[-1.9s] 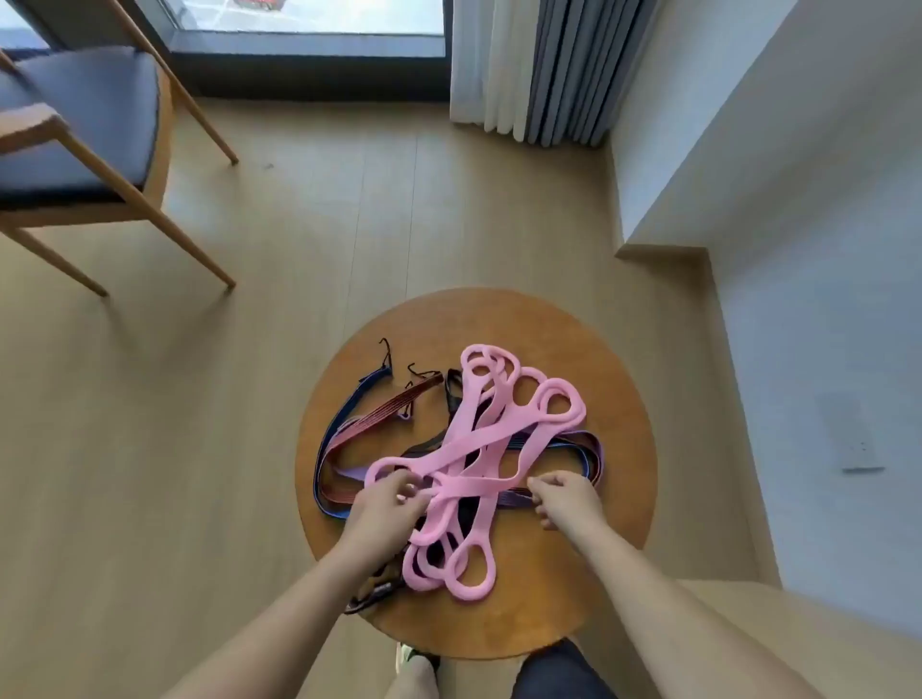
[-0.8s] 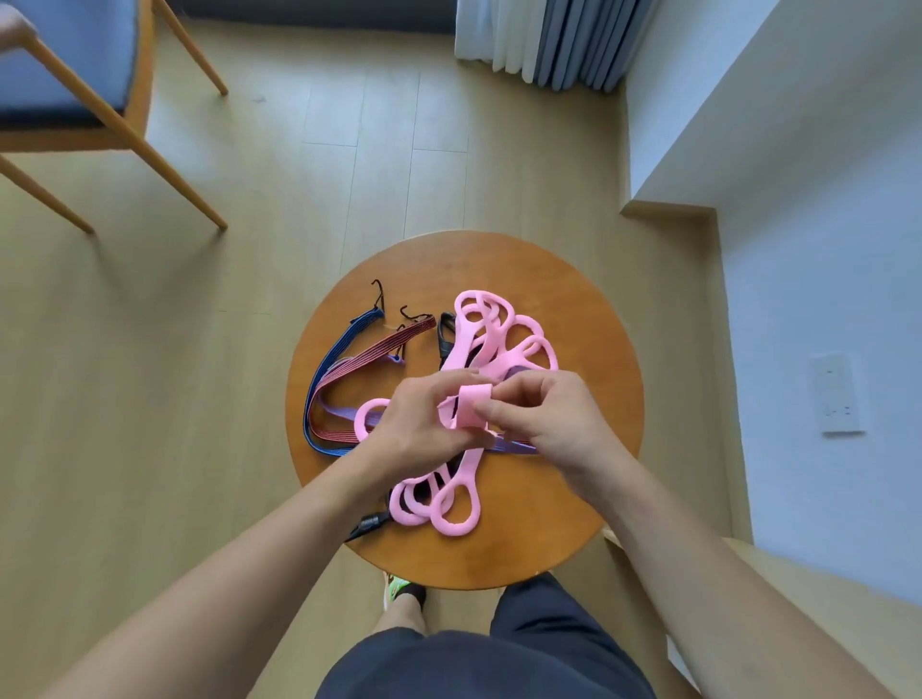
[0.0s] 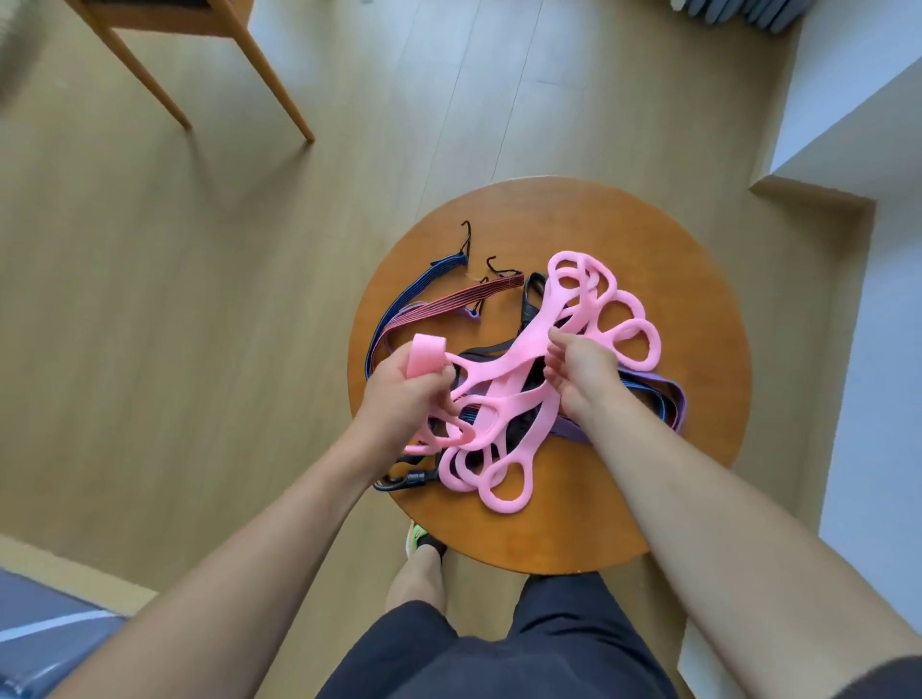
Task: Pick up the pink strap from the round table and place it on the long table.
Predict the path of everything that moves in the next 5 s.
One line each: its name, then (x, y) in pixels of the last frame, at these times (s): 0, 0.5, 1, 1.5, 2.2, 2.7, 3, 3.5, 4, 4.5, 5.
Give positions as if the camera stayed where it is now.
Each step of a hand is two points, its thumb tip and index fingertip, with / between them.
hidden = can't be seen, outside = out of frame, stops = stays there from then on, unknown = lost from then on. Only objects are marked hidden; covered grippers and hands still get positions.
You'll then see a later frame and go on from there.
pink strap with loop handles: (426, 357) (391, 366) (413, 329) (914, 440) hidden outside outside outside outside outside outside
pink strap with loop handles: (536, 350) (539, 359) (540, 439) hidden hidden outside outside outside stops
left hand: (449, 380)/(444, 370) (436, 376)/(413, 384) (452, 337)/(435, 342) outside unknown
right hand: (548, 335)/(550, 337) (531, 342)/(543, 345) (560, 352)/(582, 324) outside outside outside outside outside outside outside (753, 687)/(805, 633)

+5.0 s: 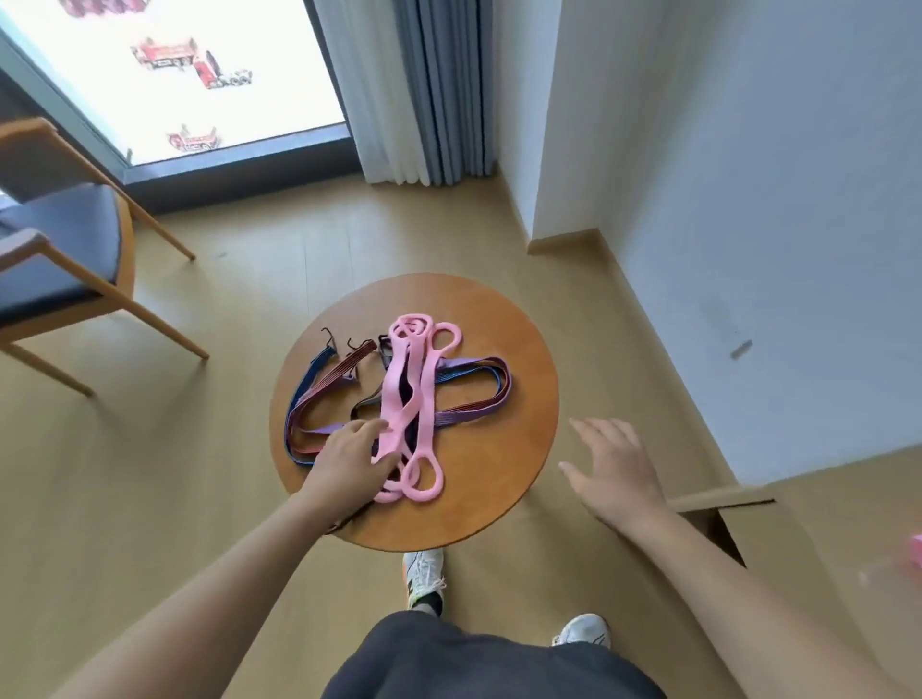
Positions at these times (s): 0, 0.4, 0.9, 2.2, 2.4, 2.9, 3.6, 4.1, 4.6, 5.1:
pink strap with loop handles: (395, 389) (395, 389) (400, 420) (334, 382) (334, 384) (318, 311) (477, 270) outside outside outside
pink strap with loop handles: (428, 404) (428, 404) (428, 404) (425, 406) (413, 404) (430, 346) (587, 318) outside outside outside
left hand: (397, 453)/(388, 422) (339, 436)/(331, 419) (353, 424)/(352, 408) (349, 389)/(332, 359) (351, 391)/(338, 369) (333, 310)/(327, 296) (543, 235)/(543, 240) outside outside outside
right hand: (561, 458)/(575, 417) (415, 432)/(429, 411) (416, 400)/(417, 401) (410, 407)/(423, 404) (414, 403)/(412, 398) (425, 364)/(430, 340) (595, 296)/(602, 282) outside outside outside

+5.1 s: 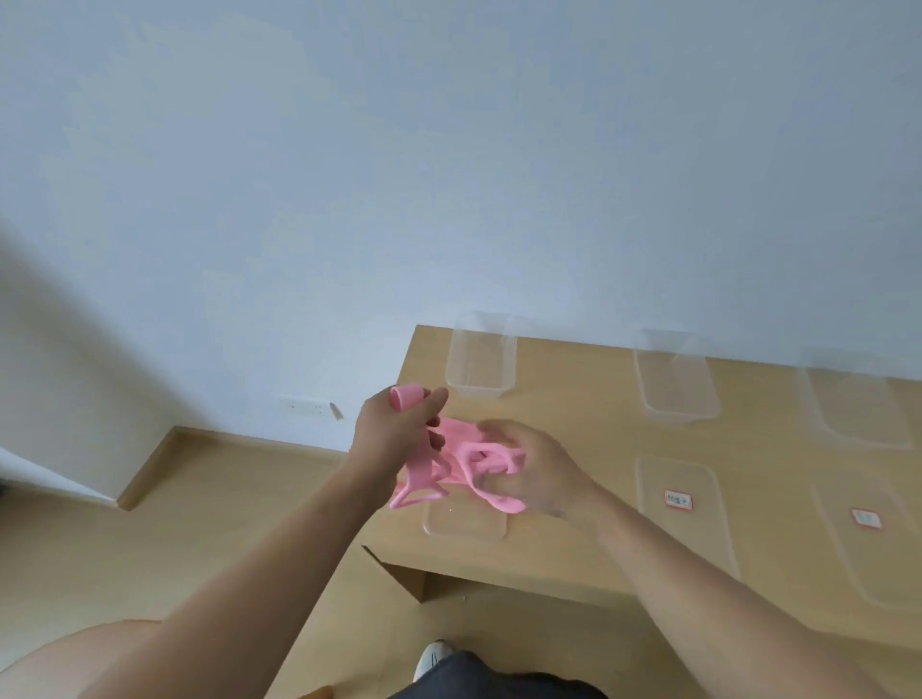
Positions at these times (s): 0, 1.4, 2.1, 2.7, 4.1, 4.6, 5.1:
pink strap with loop handles: (413, 440) (680, 474) stops
pink strap with loop handles: (480, 461) (498, 467) stops
left hand: (440, 393)/(432, 404) (642, 454)/(616, 433) (327, 683)/(283, 630) outside outside outside outside
right hand: (473, 480)/(473, 429) (760, 480)/(758, 465) (456, 599)/(447, 525) outside outside outside outside

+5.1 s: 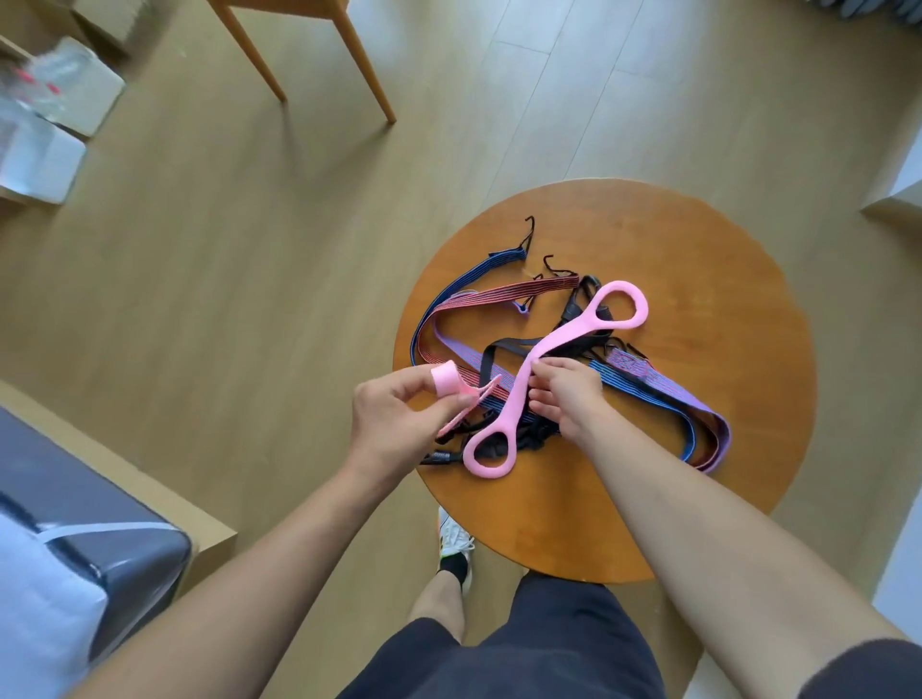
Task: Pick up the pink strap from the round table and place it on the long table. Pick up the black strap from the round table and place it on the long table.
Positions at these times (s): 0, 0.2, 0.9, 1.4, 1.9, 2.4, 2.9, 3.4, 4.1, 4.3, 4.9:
pink strap with loop handles: (452, 383) (457, 369) (400, 355) (377, 632) outside outside outside outside outside stops
pink strap with loop handles: (530, 368) (536, 358) (532, 499) hidden hidden outside outside outside stops
left hand: (465, 400)/(462, 381) (434, 365)/(448, 383) (377, 373)/(372, 336) outside unknown
right hand: (532, 367)/(533, 367) (539, 359)/(538, 358) (572, 403)/(581, 393) outside unknown

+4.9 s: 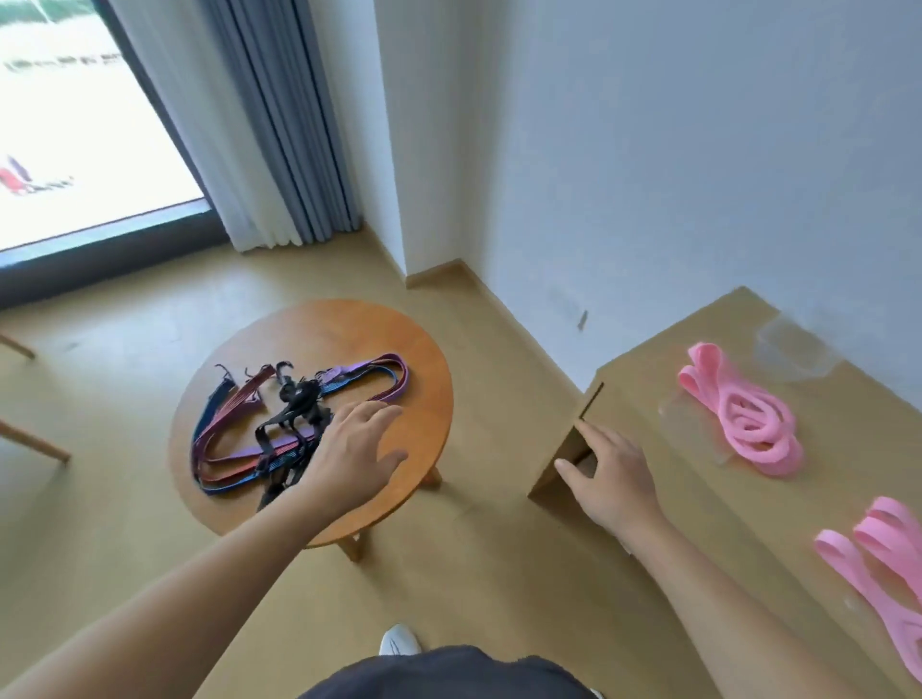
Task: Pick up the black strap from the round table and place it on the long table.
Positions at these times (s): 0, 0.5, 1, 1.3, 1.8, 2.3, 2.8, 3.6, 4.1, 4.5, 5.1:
black strap with hooks: (300, 450) (300, 450) (300, 450) (320, 424) (291, 419) (244, 302) (277, 241) (252, 228) (224, 268) (223, 322) (215, 448)
black strap with hooks: (274, 432) (274, 432) (274, 432) (274, 432) (274, 432) (274, 432) (274, 432) (274, 432) (274, 432) (274, 432) (293, 446)
left hand: (408, 451)/(400, 404) (222, 503)/(203, 474) (231, 528)/(205, 526) (241, 538)/(217, 539) (230, 523)/(218, 496) (250, 347)/(221, 317) (284, 293)/(290, 293) (216, 196)/(207, 174) (171, 188)/(169, 175) (151, 269)/(151, 312) (243, 424)/(237, 429)
right hand: (559, 460)/(577, 421) (379, 449)/(385, 412) (300, 520)/(278, 503) (299, 498)/(277, 498) (284, 466)/(266, 466) (217, 237)/(198, 232) (259, 134)/(248, 139) (326, 303)/(328, 279) (230, 333)/(210, 356) (229, 320)/(242, 344) (239, 475)/(256, 481)

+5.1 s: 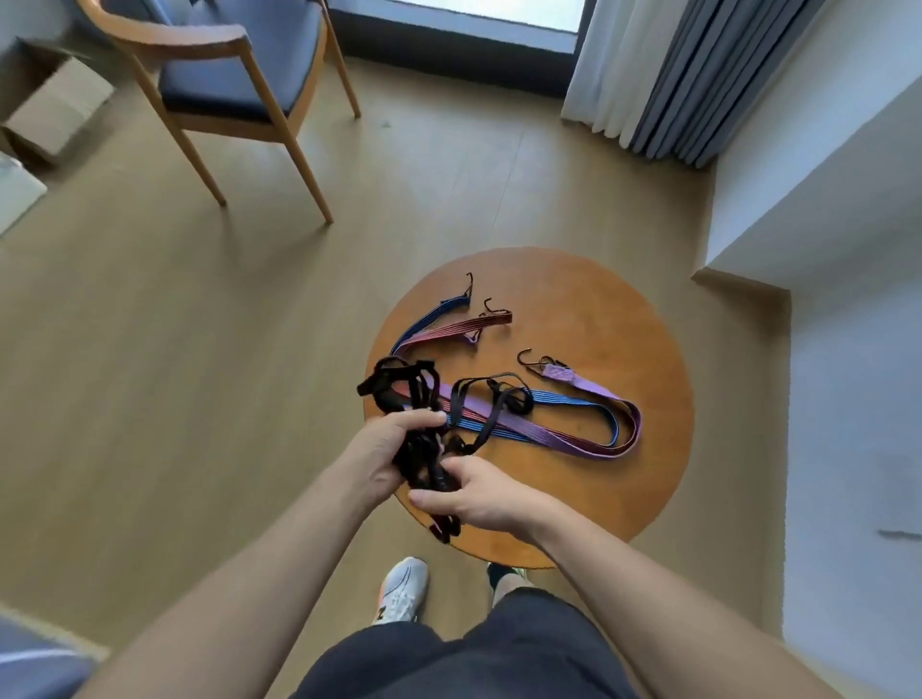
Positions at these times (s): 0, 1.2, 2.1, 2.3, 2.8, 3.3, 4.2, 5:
black strap with hooks: (411, 425) (348, 366) (426, 359) (392, 392) hidden hidden hidden hidden
black strap with hooks: (473, 425) (498, 358) (616, 291) (629, 278) (709, 532) outside outside hidden
left hand: (449, 425)/(441, 419) (384, 364)/(396, 353) (510, 420)/(511, 381) (511, 441)/(505, 427) unknown
right hand: (410, 493)/(420, 497) (431, 338)/(445, 334) (742, 313)/(740, 307) (606, 446)/(649, 368) (487, 654)/(560, 587) outside unknown

